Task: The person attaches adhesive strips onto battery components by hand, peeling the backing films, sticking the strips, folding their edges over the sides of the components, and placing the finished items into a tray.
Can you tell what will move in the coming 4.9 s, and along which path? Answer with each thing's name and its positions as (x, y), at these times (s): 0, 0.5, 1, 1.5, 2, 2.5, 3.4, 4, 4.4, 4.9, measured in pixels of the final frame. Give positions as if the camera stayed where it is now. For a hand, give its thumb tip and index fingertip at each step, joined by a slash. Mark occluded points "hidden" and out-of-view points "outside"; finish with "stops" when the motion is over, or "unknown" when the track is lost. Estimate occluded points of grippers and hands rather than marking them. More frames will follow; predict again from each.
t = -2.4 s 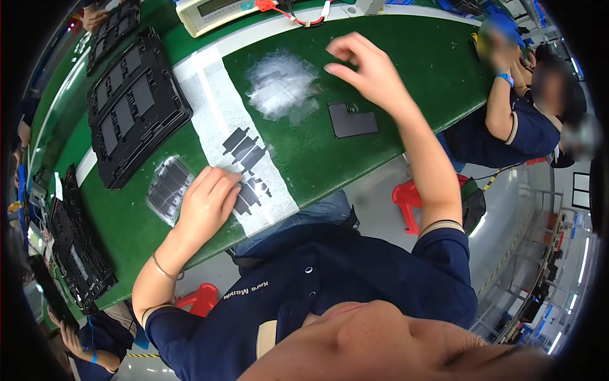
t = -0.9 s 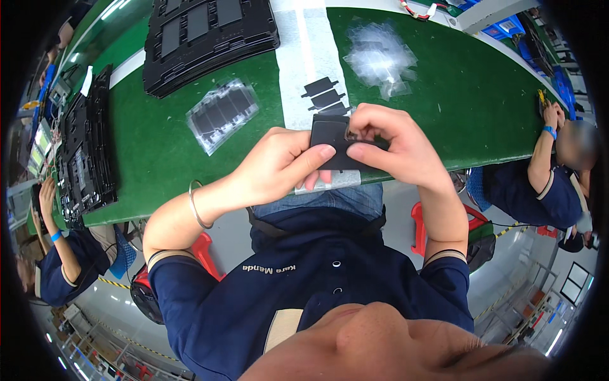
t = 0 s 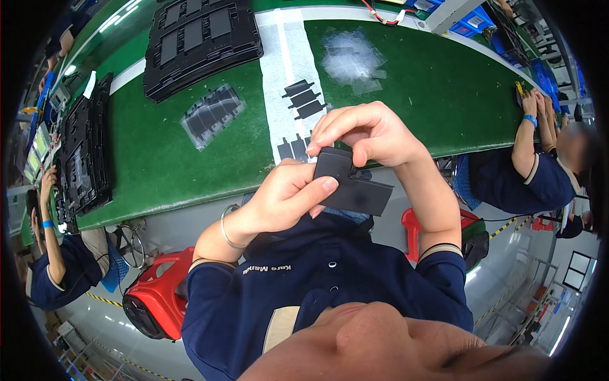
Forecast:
L-shaped black battery: (347, 186) (334, 170) (329, 171) (325, 159) (357, 141) (358, 164) (354, 170) stops
clear sheet of black adhesive strips: (294, 150) (294, 150) (294, 150) (294, 150) (307, 152) (301, 161) (305, 160) stops
left hand: (333, 179)/(320, 204) (325, 172)/(320, 191) (320, 167)/(323, 184) (316, 157)/(317, 178) (309, 188)/(308, 154) (299, 199)/(302, 162) (295, 187)/(300, 175) (294, 187)/(300, 176) (295, 187)/(301, 177) (303, 196)/(306, 169)
right hand: (363, 165)/(314, 136) (354, 165)/(316, 112) (326, 166)/(308, 137) (334, 163)/(315, 109) (373, 154)/(370, 139) (364, 189)/(354, 158) (357, 189)/(336, 151) unknown

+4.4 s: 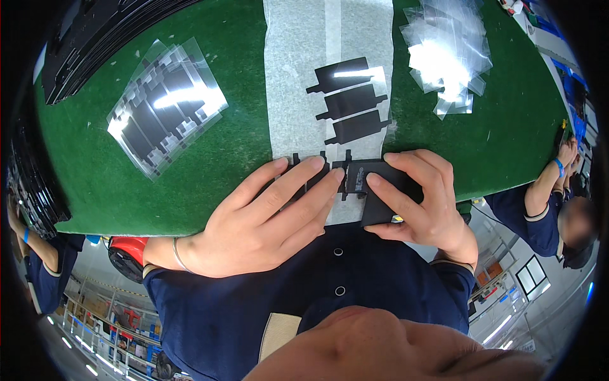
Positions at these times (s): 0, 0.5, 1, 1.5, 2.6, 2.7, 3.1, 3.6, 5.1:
L-shaped black battery: (381, 186) (382, 187) (384, 184) (372, 222) (357, 234) (366, 237) (388, 227) (404, 199) (362, 216)
clear sheet of black adhesive strips: (324, 174) (326, 175) (326, 174) (385, 175) (468, 188) stops
left hand: (305, 221)/(315, 202) (313, 228)/(324, 195) (311, 223)/(323, 199) (321, 231)/(303, 214) (359, 235)/(343, 213) (371, 239)/(372, 216) (381, 238)/(388, 244) (394, 226)/(414, 232) (354, 212)/(367, 205)
right hand: (377, 222)/(374, 179) (381, 224)/(375, 179) (386, 224)/(375, 182) (381, 214)/(391, 192) (371, 225)/(383, 211) (379, 224)/(391, 211) (381, 227)/(402, 225) (389, 198)/(425, 215) (363, 217)/(384, 202)

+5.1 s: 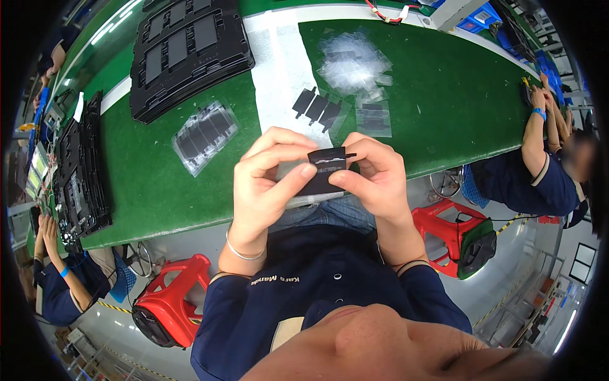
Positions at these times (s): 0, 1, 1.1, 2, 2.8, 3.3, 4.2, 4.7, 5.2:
L-shaped black battery: (322, 174) (321, 158) (318, 151) (310, 179) (308, 176) (307, 174) (310, 175) (307, 176) (320, 184)
left hand: (313, 169)/(315, 156) (316, 170)/(320, 146) (307, 164)/(310, 140) (300, 179)/(309, 166) (298, 179)/(305, 166) (296, 175)/(301, 160) (305, 175)/(306, 158) (311, 178)/(313, 159) (304, 179)/(295, 182)
right hand: (326, 179)/(338, 166) (299, 210)/(331, 146) (301, 221)/(327, 140) (333, 177)/(330, 144) (377, 171)/(355, 131) (338, 147)/(337, 141) (332, 147)/(332, 146) (323, 158)/(324, 154) (357, 129)/(321, 147)

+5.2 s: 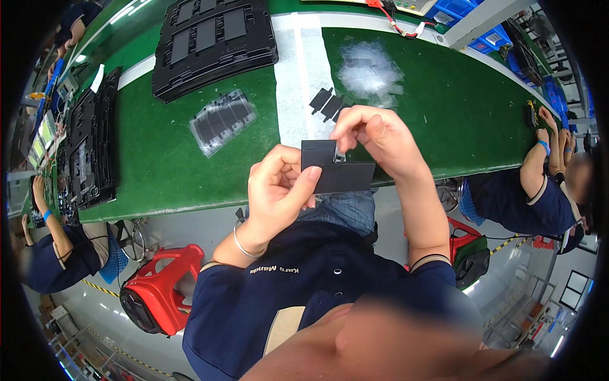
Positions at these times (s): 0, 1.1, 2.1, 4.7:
L-shaped black battery: (331, 171) (76, 207) hidden hidden
left hand: (316, 167)/(306, 169) (75, 217)/(81, 206) (67, 187)/(67, 188) (320, 160)/(322, 161)
right hand: (371, 122)/(336, 137) (278, 181)/(272, 177) (284, 176)/(278, 170) unknown

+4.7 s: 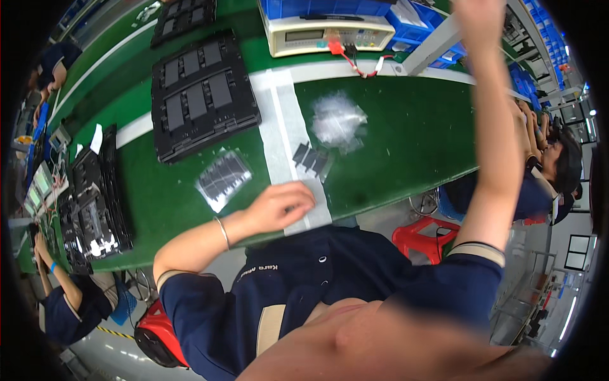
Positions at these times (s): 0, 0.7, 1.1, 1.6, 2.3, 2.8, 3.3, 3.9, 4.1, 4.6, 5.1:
rectangular black battery: hidden hidden hidden hidden (167, 81) (169, 73) (159, 78) (283, 162) (289, 167) (294, 175) (290, 169)
clear sheet of black adhesive strips: (311, 160) (311, 193) (288, 184) (292, 191) (282, 183) (282, 183) (282, 183) (282, 183) (282, 183) hidden hidden
left hand: (305, 206)/(306, 206) (298, 193)/(300, 164) (291, 187)/(293, 170) (291, 187)/(291, 176) (170, 87)/(169, 82) (172, 80)/(159, 76) (156, 82)/(141, 80) (287, 173)/(290, 149) (292, 177)/(302, 163) (297, 185)/(308, 176) (293, 177)/(302, 172)

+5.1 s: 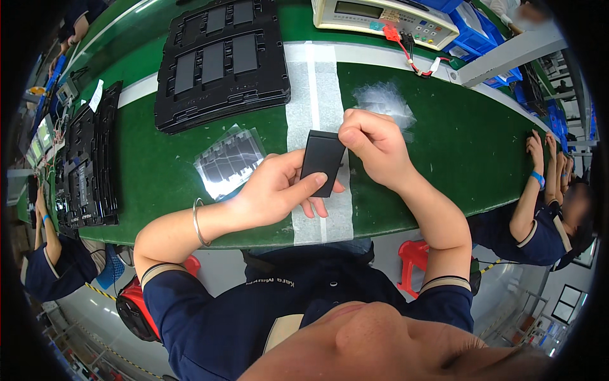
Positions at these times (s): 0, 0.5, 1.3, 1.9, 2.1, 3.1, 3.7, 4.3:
rectangular black battery: (322, 164) (325, 168) (318, 158) (324, 164) (318, 159) (318, 179) (359, 181) (354, 186)
left hand: (322, 176)/(334, 170) (323, 180)/(325, 188) (318, 169)/(333, 161) (325, 176)/(328, 185) (319, 174)/(332, 169) (315, 189)/(319, 173) (301, 231)/(310, 195) (297, 231)/(308, 201)
right hand: (338, 139)/(339, 139) (328, 137)/(332, 149) (329, 152)/(320, 119) (327, 141)/(332, 141) (331, 152)/(332, 120) (340, 199)/(317, 162) (375, 200)/(365, 176) (372, 204)/(361, 180)

